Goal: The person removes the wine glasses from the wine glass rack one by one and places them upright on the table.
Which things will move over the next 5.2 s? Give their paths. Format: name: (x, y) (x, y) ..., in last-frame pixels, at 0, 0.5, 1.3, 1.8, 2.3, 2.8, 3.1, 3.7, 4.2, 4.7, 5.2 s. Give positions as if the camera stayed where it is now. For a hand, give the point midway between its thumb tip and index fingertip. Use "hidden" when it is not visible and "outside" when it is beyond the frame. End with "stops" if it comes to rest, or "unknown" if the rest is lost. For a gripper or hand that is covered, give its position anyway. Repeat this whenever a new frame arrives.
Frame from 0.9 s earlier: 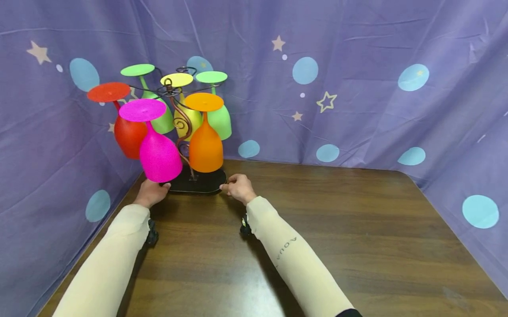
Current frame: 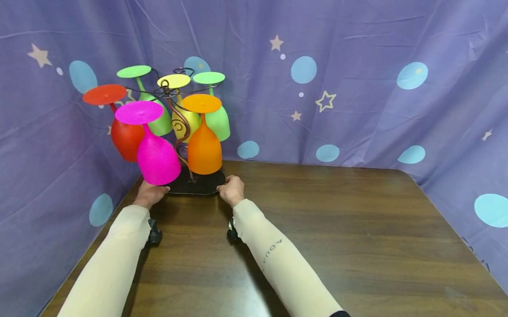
metal wine glass rack with black base: (184, 147) (184, 147) (185, 148) (191, 149) (199, 151) (208, 151) (214, 152) (223, 153) (234, 153) (243, 155) (251, 155)
orange wine glass: (204, 142) (204, 141) (205, 143) (213, 144) (223, 145) (236, 146) (242, 147) (255, 148) (268, 150) (279, 152) (290, 153)
green wine glass: (219, 118) (219, 118) (221, 120) (228, 122) (235, 123) (245, 124) (247, 125) (252, 126) (262, 126) (272, 126) (281, 125)
left hand: (159, 183) (159, 183) (160, 186) (166, 188) (175, 191) (183, 191) (188, 192) (197, 195) (204, 194) (212, 196) (219, 195)
right hand: (216, 183) (216, 184) (215, 187) (221, 187) (228, 189) (235, 191) (241, 192) (251, 192) (261, 193) (269, 195) (276, 196)

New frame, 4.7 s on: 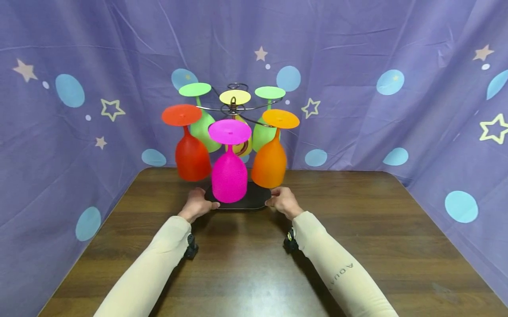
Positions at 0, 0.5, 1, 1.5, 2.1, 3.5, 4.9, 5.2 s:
metal wine glass rack with black base: (237, 161) (245, 161) (253, 161) (259, 162) stops
orange wine glass: (271, 157) (281, 157) (290, 158) (297, 158) (297, 159) (294, 158) (291, 164) (289, 165)
green wine glass: (264, 132) (273, 132) (282, 131) (288, 132) (287, 132) (286, 136) stops
left hand: (207, 203) (214, 202) (221, 200) (226, 200) stops
right hand: (263, 199) (270, 199) (277, 199) (282, 200) (283, 202) (310, 128) (306, 132) (303, 133)

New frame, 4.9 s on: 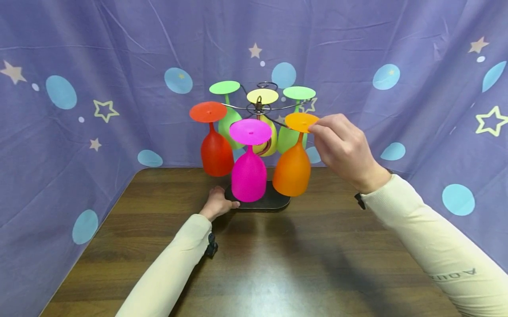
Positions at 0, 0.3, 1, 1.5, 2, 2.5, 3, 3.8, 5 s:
orange wine glass: (294, 162) (292, 163) (284, 166) (277, 168) (269, 167) (266, 164) (268, 155) (292, 160) (305, 211)
left hand: (226, 198) (226, 198) (230, 197) (231, 194) (229, 194) (227, 193) (227, 194) (228, 196) (265, 231)
right hand: (308, 130) (305, 130) (292, 134) (283, 136) (270, 136) (262, 129) (266, 114) (307, 117) (335, 176)

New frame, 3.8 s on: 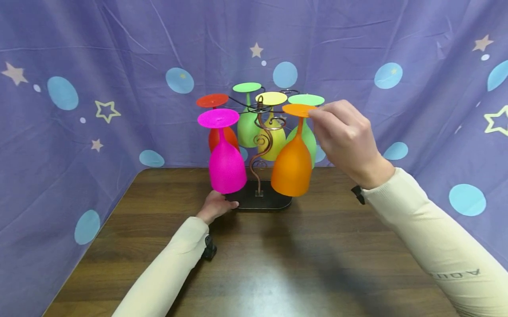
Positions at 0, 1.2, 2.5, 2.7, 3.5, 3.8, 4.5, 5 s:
orange wine glass: (294, 158) (307, 211) (270, 230) (256, 231) (211, 215) (198, 208) (171, 185) (163, 176)
left hand: (229, 197) (267, 232) (239, 236) (227, 237) (184, 222) (175, 212) (154, 183) (151, 173)
right hand: (308, 115) (337, 175) (314, 213) (313, 204) (302, 186) (300, 184) (294, 189) (289, 191)

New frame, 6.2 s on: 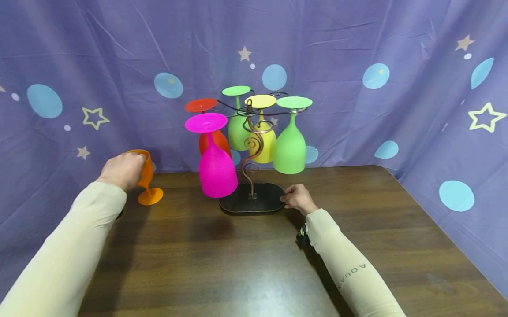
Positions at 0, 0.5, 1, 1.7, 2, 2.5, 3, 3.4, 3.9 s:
left hand: (134, 170) (132, 171) (141, 166) (185, 184) (199, 194) (213, 203) (217, 199) stops
right hand: (276, 197) (276, 197) (276, 197) (277, 197) (276, 197) (277, 198) (276, 198) (288, 189) (316, 124)

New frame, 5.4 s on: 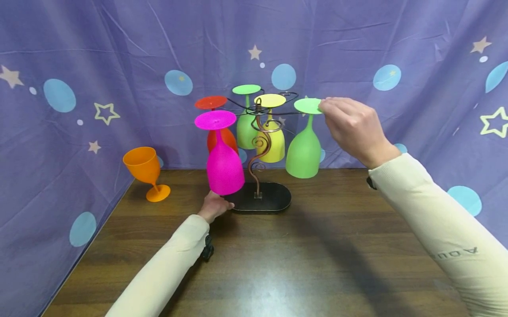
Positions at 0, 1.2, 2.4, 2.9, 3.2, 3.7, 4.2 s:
green wine glass: (305, 146) (294, 157) (280, 150) (291, 146) (298, 150) (315, 166) (314, 188)
right hand: (318, 109) (300, 118) (281, 107) (294, 102) (306, 106) (333, 120) (343, 149)

